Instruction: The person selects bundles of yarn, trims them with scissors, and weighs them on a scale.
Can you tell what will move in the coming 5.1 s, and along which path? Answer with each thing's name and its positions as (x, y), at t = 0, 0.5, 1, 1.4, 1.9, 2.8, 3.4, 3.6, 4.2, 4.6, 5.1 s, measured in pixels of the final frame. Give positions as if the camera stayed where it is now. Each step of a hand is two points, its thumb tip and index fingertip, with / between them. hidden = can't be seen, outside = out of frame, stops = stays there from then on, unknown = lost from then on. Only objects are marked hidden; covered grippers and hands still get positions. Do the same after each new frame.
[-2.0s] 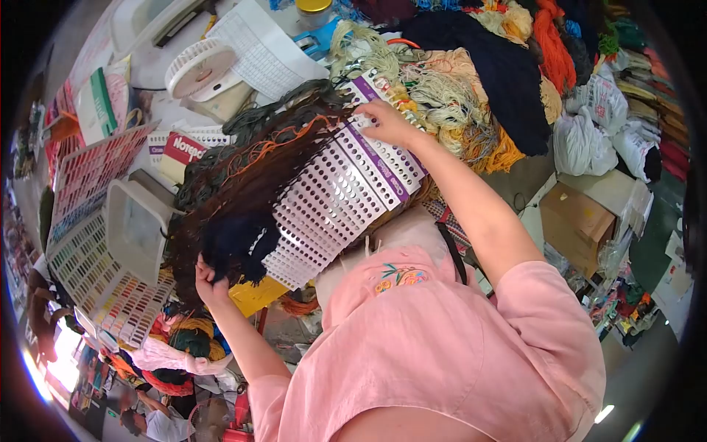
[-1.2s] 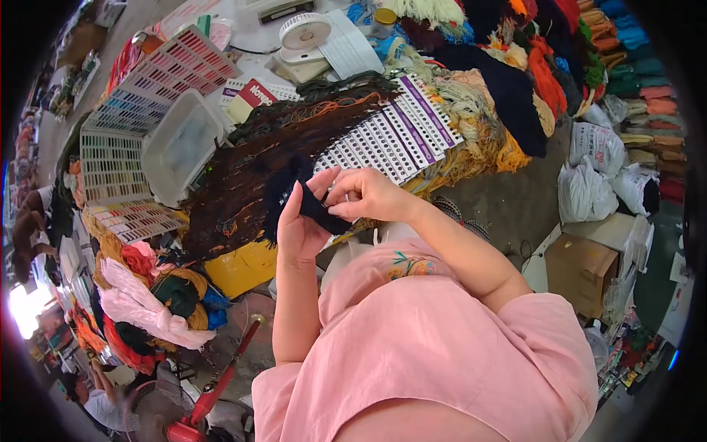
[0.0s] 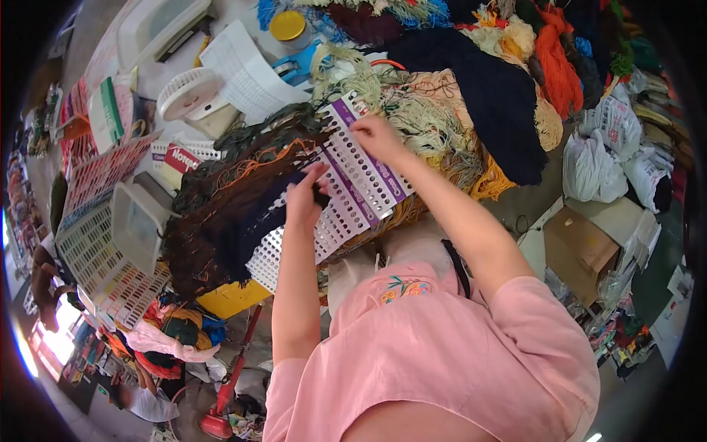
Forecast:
thin navy yarn bundle: (263, 219) (278, 188) (278, 199) (222, 267) (231, 346) (168, 330) stops
large navy yarn skein: (489, 86) (489, 86) (489, 86) (489, 86) (489, 86) (489, 86) (489, 86) (489, 86) (483, 76) (638, 237) (253, 370)
left hand: (311, 173)/(316, 168) (342, 136)/(345, 141) (343, 149)/(339, 149) (219, 306)/(225, 299) (207, 410)/(211, 405) (241, 309)/(232, 304) (288, 309)/(291, 311) (281, 311)/(284, 308) (307, 308)/(312, 302) (290, 321)/(272, 307) (223, 396)/(213, 380)
right hand: (357, 132)/(354, 128) (353, 149)/(349, 138) (359, 138)/(351, 134) (346, 164)/(339, 147) (295, 324)/(285, 320) (336, 313)/(336, 305) (383, 225)/(382, 219) (478, 158)/(482, 152) (518, 108)/(515, 97) unknown

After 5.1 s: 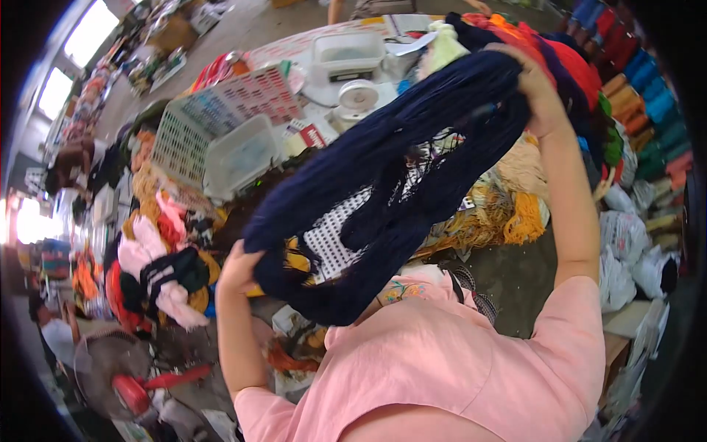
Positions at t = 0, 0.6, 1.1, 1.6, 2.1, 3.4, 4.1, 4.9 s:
large navy yarn skein: (387, 166) (241, 182) (318, 252) (289, 270) (298, 283) (349, 244) (325, 272) (311, 314)
scissors with red and green handles: hidden hidden hidden hidden hidden (457, 143) (483, 129) (492, 141)
left hand: (272, 245)/(275, 226) (134, 389)/(156, 342) (266, 352)/(265, 340) (238, 273)/(228, 266) (217, 325)/(221, 303) (211, 319)/(207, 291) (200, 327)/(206, 303) (213, 352)/(215, 334)
right hand: (503, 79)/(485, 54) (467, 110)/(464, 95) (298, 212)/(290, 181) (248, 259)/(235, 219) (310, 241)/(290, 210) (456, 149)/(454, 146) (485, 139)/(482, 130) (499, 156)/(503, 144)

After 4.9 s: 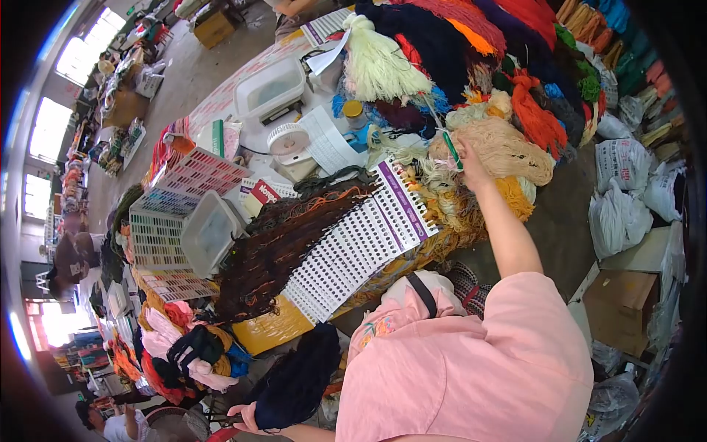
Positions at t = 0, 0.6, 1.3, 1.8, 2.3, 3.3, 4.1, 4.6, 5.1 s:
large navy yarn skein: (296, 379) (302, 371) (298, 363) (294, 356) (271, 366) (257, 418) (257, 432) outside outside
scissors with red and green handles: (445, 135) (429, 113) (455, 86) (483, 75) (505, 62) (284, 400) (252, 396) (219, 347) (247, 316)
left hand: (231, 423)/(228, 411) (235, 419)/(231, 406) (227, 409)/(222, 394) (220, 398)/(215, 382) (217, 393)/(213, 366) (233, 426)/(226, 393) (247, 425)/(218, 422) outside outside
right hand: (454, 154)/(456, 137) (441, 140)/(444, 115) (448, 108)/(465, 88) (471, 89)/(482, 75) (475, 80)/(476, 62) (290, 415)/(309, 400) (279, 415)/(248, 404) (244, 370)/(216, 343) (267, 334)/(237, 318)

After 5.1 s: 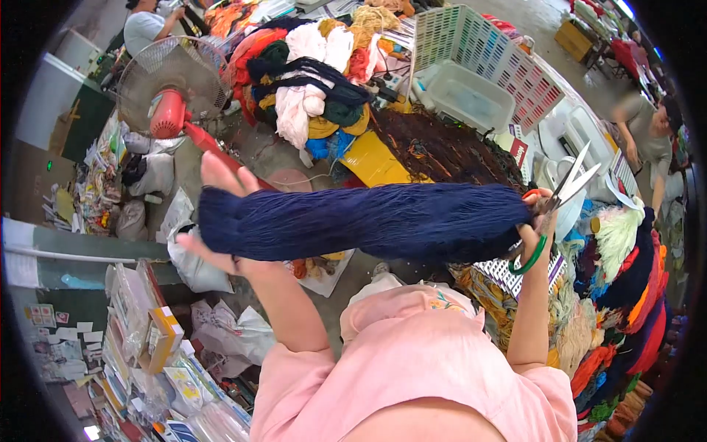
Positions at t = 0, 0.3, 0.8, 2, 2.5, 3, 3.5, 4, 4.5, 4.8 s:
large navy yarn skein: (365, 223) (385, 205) (403, 202) (435, 235) (409, 227) (392, 229) (452, 179) (454, 197) (438, 243) (415, 226)
scissors with red and green handles: (550, 208) (487, 279) (463, 279) (513, 243) (568, 216) (553, 198) (506, 247) (435, 256) (459, 277) (460, 282)
left hand: (177, 247)/(215, 164) (318, 168)/(385, 136) (344, 168)/(409, 141) (487, 225)/(489, 171) (302, 190)/(281, 147) (220, 268)/(204, 161) (475, 153)/(453, 102) (449, 186)/(419, 124) (451, 236)/(466, 231) (447, 235)/(458, 238)
right hand: (520, 223)/(541, 194) (483, 310)/(471, 284) (470, 305)/(455, 291) (462, 276)/(476, 222) (534, 237)/(546, 206) (527, 218)/(539, 189) (506, 262)/(493, 251) (446, 257)/(413, 265) (456, 298)/(448, 287) (456, 302)/(447, 298)

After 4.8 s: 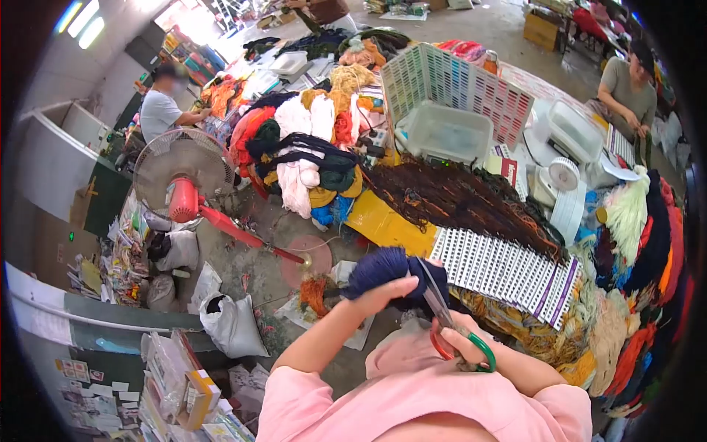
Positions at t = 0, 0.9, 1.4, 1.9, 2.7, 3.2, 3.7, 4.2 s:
large navy yarn skein: (389, 276) (407, 277) (455, 265) (477, 261) (500, 240) (496, 246) (467, 279) (554, 247)
scissors with red and green handles: (445, 316) (438, 297) (466, 295) (488, 296) (482, 298) (497, 290) (572, 284) hidden
left hand: (417, 279)/(431, 279) (427, 286)/(443, 269) (463, 272)/(464, 259) (460, 248)/(465, 245) (429, 209)/(441, 224) (444, 216)/(451, 233) (351, 297)/(350, 287) (292, 297)/(313, 234)
right hand: (442, 335)/(437, 333) (437, 319)/(433, 324) (468, 309)/(461, 324) (489, 306)/(486, 324) (496, 305)/(482, 327) (503, 289)/(489, 313) (574, 280)/(578, 271) (552, 263)/(552, 254)

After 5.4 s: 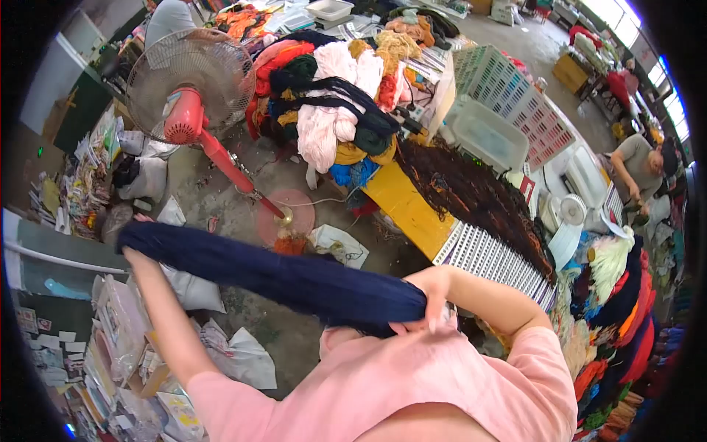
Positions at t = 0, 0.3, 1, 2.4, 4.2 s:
large navy yarn skein: (282, 278) (365, 232) (321, 26) (415, 104) (415, 104)
left hand: (137, 229)/(131, 224) (292, 311)/(292, 304) (311, 326)/(313, 325) (399, 222)/(397, 226) (535, 305)/(554, 291)
right hand: (434, 327)/(403, 333) (388, 241)/(395, 241) (316, 80)/(321, 78) (519, 362)/(519, 361) unknown

